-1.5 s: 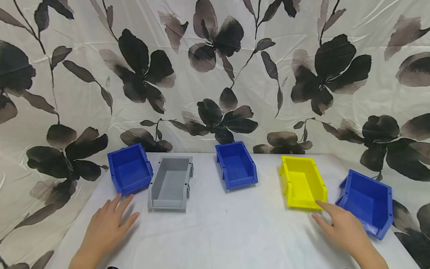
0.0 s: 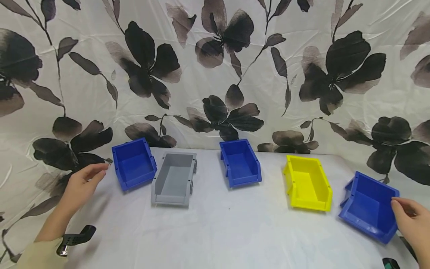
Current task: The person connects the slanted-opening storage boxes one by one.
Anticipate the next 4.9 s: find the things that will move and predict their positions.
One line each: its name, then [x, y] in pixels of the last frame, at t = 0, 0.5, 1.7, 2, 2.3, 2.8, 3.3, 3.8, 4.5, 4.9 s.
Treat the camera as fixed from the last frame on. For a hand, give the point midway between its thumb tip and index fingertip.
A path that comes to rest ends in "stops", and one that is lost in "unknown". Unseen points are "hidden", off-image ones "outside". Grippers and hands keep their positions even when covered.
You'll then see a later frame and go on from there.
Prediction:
blue storage bin: [134, 164] [134, 164] [134, 165] [133, 166] [128, 160] [126, 158] [139, 184] [170, 220] [193, 228] [191, 228]
left hand: [102, 167] [106, 159] [114, 154] [112, 156] [108, 149] [104, 144] [120, 165] [149, 197] [173, 210] [172, 208]
right hand: [391, 199] [387, 202] [378, 197] [378, 197] [379, 197] [379, 197] [379, 198] [378, 198] [381, 199] [382, 199]

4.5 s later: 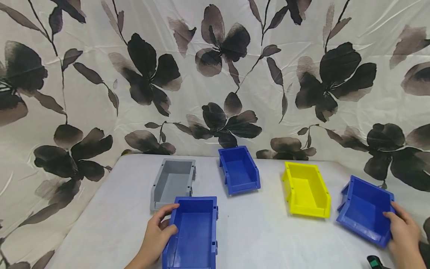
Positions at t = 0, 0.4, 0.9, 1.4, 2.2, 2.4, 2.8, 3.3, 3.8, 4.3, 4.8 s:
blue storage bin: [192, 234] [190, 234] [186, 230] [182, 227] stops
blue storage bin: [366, 210] [366, 210] [367, 210] [367, 211] [367, 217] [364, 216] [354, 210] [337, 206] [304, 204] [277, 209] [254, 212]
left hand: [172, 216] [171, 214] [168, 209] [165, 206] stops
right hand: [379, 204] [380, 204] [384, 206] [384, 204] [382, 210] [378, 207] [370, 200] [349, 192] [317, 190] [289, 192] [266, 195]

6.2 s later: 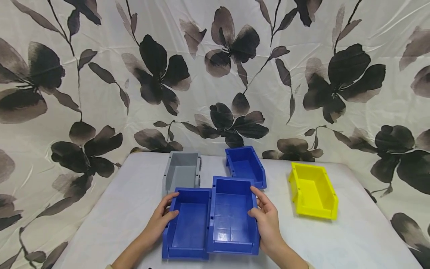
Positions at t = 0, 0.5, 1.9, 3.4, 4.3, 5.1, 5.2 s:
right hand: [244, 198] [244, 197] [242, 194] [201, 211] [200, 214] [201, 219] [200, 220]

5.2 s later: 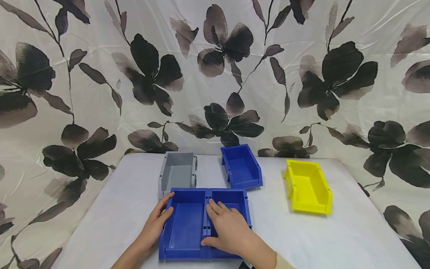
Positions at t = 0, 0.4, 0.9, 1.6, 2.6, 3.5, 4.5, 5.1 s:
yellow storage bin: [308, 186] [308, 186] [308, 186] [308, 186] [308, 186] [310, 187] [304, 192] [295, 200]
right hand: [197, 222] [198, 221] [198, 218] [264, 177] [321, 170] [314, 173] [306, 177] [298, 181]

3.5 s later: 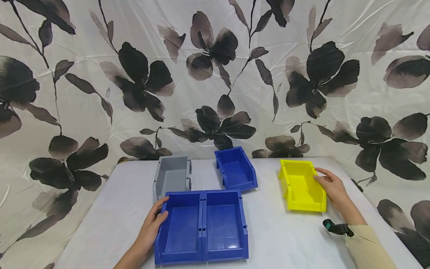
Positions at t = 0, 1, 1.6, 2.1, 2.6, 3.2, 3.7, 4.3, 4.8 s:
yellow storage bin: [303, 185] [297, 190] [288, 199] [279, 205] [274, 208] [271, 212] stops
right hand: [307, 171] [299, 175] [290, 180] [281, 185] [278, 188] [276, 192] stops

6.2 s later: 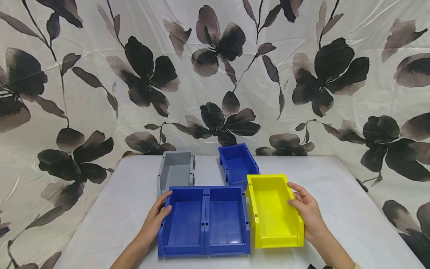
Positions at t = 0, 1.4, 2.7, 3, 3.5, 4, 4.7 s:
right hand: [279, 191] [279, 191] [278, 189] [264, 187] [240, 194] [237, 194] [235, 193]

